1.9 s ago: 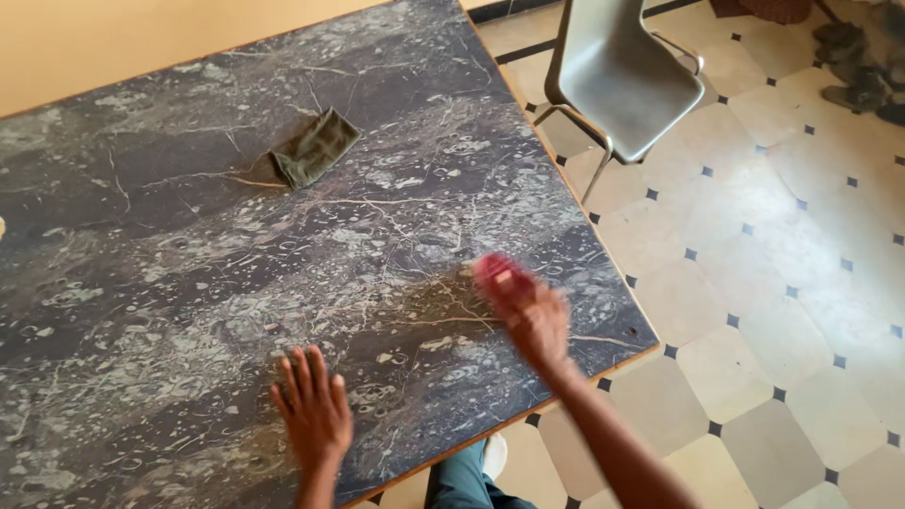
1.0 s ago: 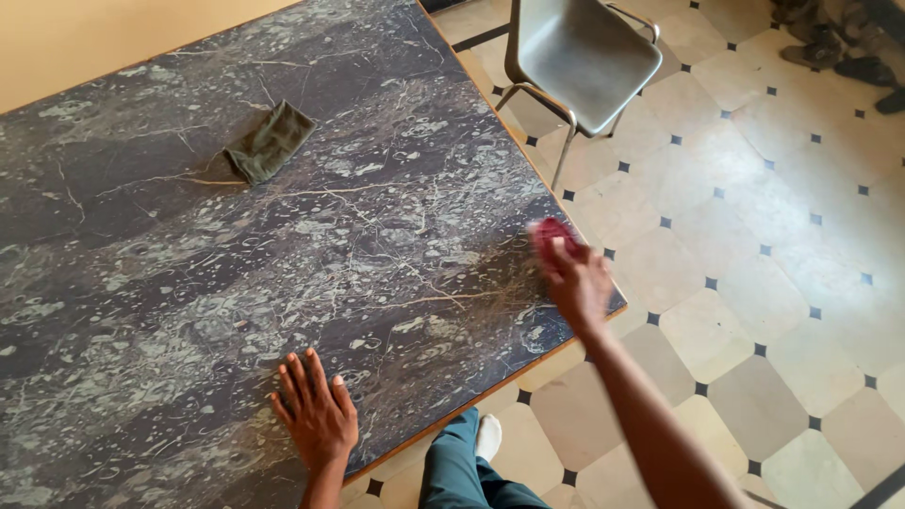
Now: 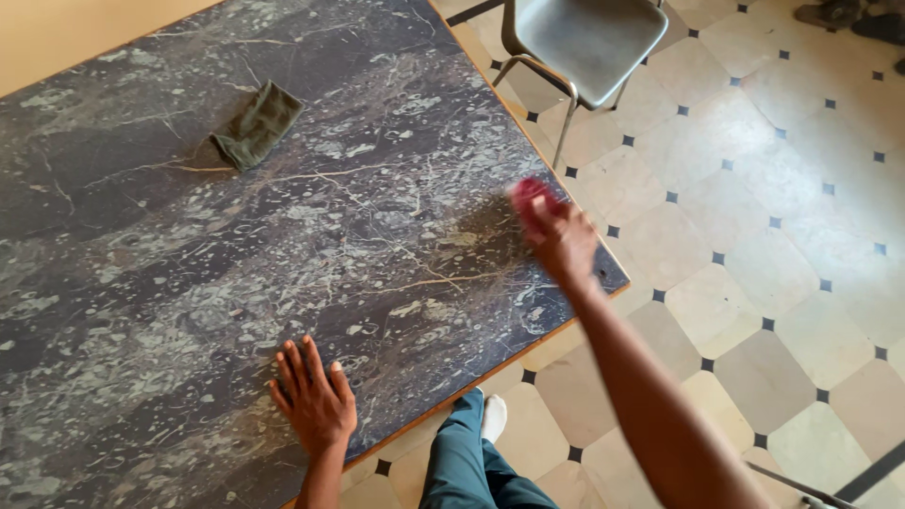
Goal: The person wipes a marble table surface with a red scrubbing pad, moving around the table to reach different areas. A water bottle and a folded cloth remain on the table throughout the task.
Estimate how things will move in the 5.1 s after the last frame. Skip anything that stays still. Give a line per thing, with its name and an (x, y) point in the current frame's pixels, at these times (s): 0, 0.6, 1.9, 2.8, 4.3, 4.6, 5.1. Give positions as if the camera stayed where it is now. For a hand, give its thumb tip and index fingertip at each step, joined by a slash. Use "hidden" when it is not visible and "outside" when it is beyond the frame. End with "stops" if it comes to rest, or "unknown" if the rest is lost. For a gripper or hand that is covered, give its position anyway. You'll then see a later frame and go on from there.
red oval scrub brush: (536, 209) (620, 252) (407, 337) (358, 411) (390, 386) (471, 320) (260, 424)
left hand: (334, 362)/(303, 336) (333, 364)/(303, 338) (279, 448)/(247, 391) (278, 439)/(252, 380) (314, 424)/(288, 351) (245, 438)/(188, 384) (231, 432)/(194, 390)
right hand: (534, 225)/(528, 201) (610, 274)/(620, 244) (422, 347)/(388, 321) (377, 423)/(331, 402) (402, 408)/(390, 374) (461, 348)/(470, 312) (272, 457)/(256, 420)

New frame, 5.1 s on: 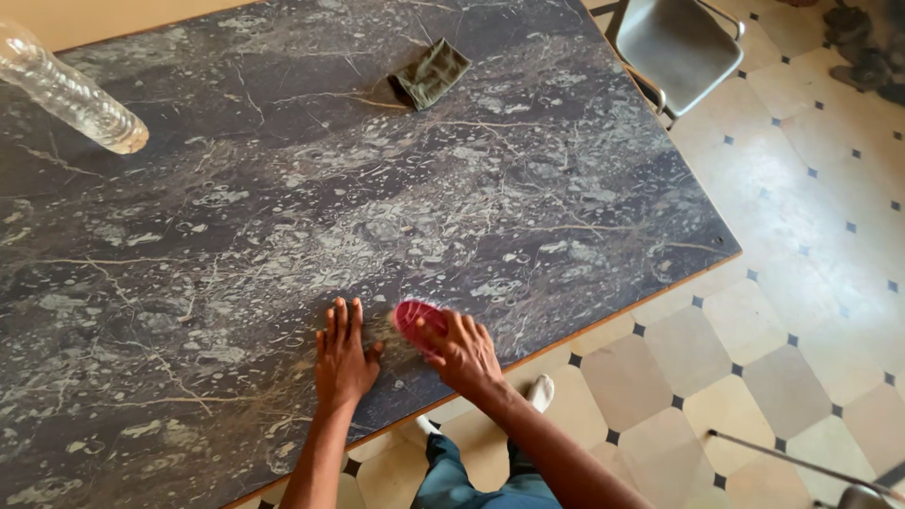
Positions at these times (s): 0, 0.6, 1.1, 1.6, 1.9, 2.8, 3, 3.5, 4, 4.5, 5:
red oval scrub brush: (423, 327) (482, 319) (581, 328) (451, 387) (534, 337) (496, 330) (393, 332) (527, 278) (408, 301) (604, 201) (377, 272)
left hand: (381, 340)/(353, 297) (379, 354)/(357, 319) (372, 416)/(373, 372) (352, 426)/(368, 381) (287, 446)/(268, 397) (226, 420)/(214, 381) (226, 420)/(211, 382) (280, 371)/(244, 332) (353, 279)/(342, 247) (296, 276)/(272, 247) (301, 272)/(277, 243)
right hand: (431, 358)/(422, 322) (487, 342)/(473, 311) (568, 346)/(582, 317) (476, 414)/(447, 390) (515, 356)/(529, 329) (481, 345)/(494, 319) (394, 356)/(393, 330) (520, 296)/(529, 287) (426, 313)/(427, 289) (583, 209)/(597, 206) (392, 279)/(385, 261)

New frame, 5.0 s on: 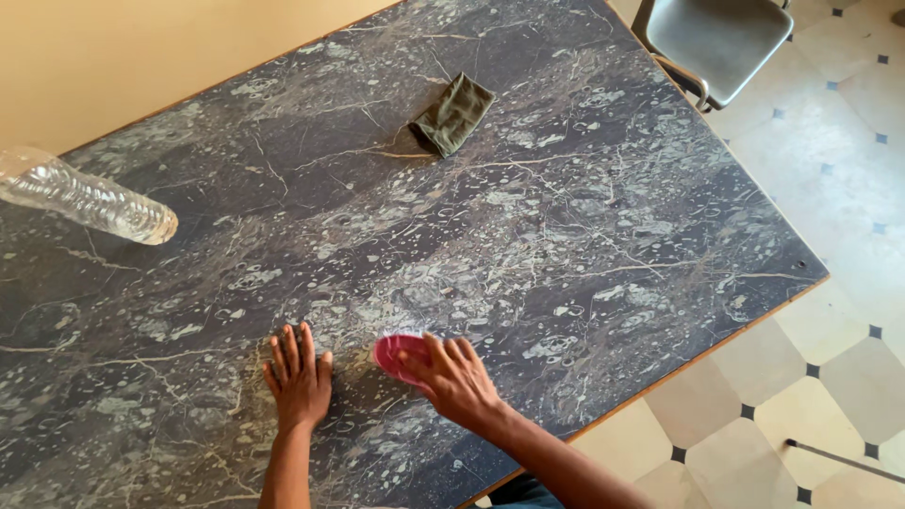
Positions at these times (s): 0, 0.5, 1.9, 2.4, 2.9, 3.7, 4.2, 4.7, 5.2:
red oval scrub brush: (407, 359) (614, 234) (350, 304) (530, 222) (449, 331) (481, 366) (624, 256) (521, 267) (630, 183)
left hand: (329, 353)/(303, 324) (333, 350)/(307, 323) (302, 346)/(272, 327) (295, 353)/(264, 333) (292, 354)/(262, 334) (289, 351)/(259, 332) (296, 356)/(263, 336) (411, 239)/(395, 208) (479, 111)/(459, 80)
right hand: (424, 365)/(414, 346) (598, 245)/(610, 223) (365, 300)/(364, 294) (516, 224)/(533, 231) (462, 341)/(448, 322) (494, 384)/(496, 365) (616, 259)/(627, 262) (523, 285)/(519, 253) (617, 210)/(630, 173)

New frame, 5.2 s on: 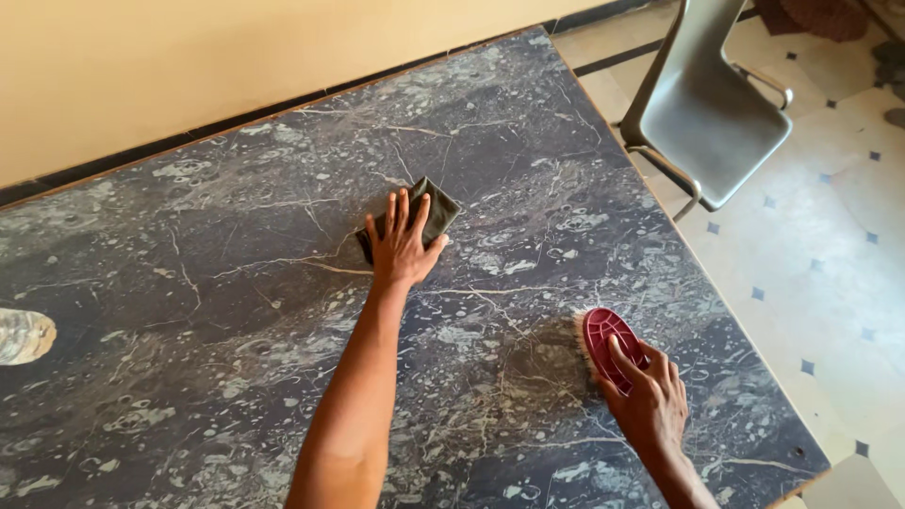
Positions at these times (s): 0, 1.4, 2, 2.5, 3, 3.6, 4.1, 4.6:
red oval scrub brush: (614, 349) (458, 291) (591, 244) (278, 346) (454, 220) (537, 178) (393, 197) (374, 176)
folded dark green cloth: (413, 219) (515, 468) stops
left hand: (445, 233)/(425, 194) (242, 377)/(211, 346) (230, 378)/(209, 345) (194, 398)/(169, 366) (240, 322)/(225, 289) (248, 300)/(231, 268) (229, 301)/(209, 273) (230, 307)/(202, 279)
right hand: (597, 379)/(614, 339) (450, 284)/(453, 286) (559, 240)/(574, 246) (293, 334)/(266, 337) (440, 219)/(452, 228) (507, 182)/(524, 178) (409, 192)/(412, 180) (371, 187)/(389, 175)

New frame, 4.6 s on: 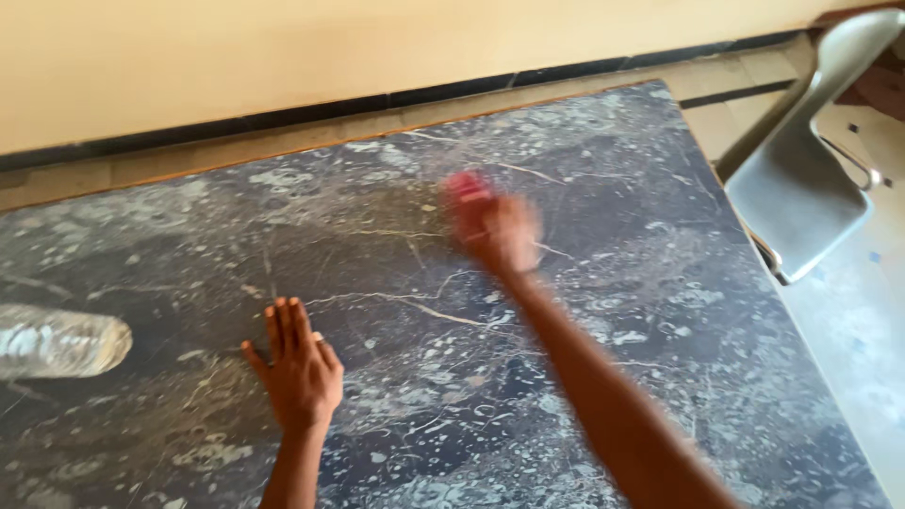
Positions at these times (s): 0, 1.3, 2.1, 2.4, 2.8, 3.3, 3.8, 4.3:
red oval scrub brush: (474, 205) (353, 162) (553, 211) (549, 281) (659, 374) outside outside outside
left hand: (319, 332)/(293, 298) (340, 220)/(300, 193) (353, 237)/(336, 212) (411, 303)/(388, 265) (465, 455)/(453, 408) outside outside outside
right hand: (470, 217)/(488, 206) (354, 161)/(346, 145) (551, 227)/(555, 203) (542, 313)/(550, 273) (655, 399)/(665, 364) outside outside outside

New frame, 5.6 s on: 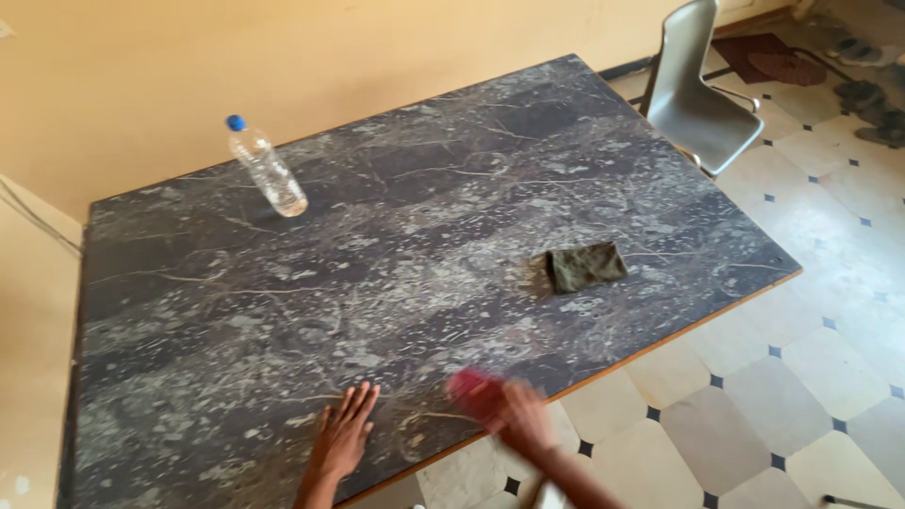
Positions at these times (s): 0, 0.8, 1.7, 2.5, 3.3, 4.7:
red oval scrub brush: (478, 396) (472, 365) (538, 285) (531, 239) (536, 216) (477, 209)
left hand: (370, 421)/(373, 386) (362, 374)/(359, 335) (383, 307)/(383, 277) (373, 288)/(369, 263) stops
right hand: (496, 417)/(497, 393) (472, 380)/(476, 362) (521, 298)/(533, 283) (515, 250)/(526, 236) (519, 224)/(533, 220) (471, 207)/(473, 202)

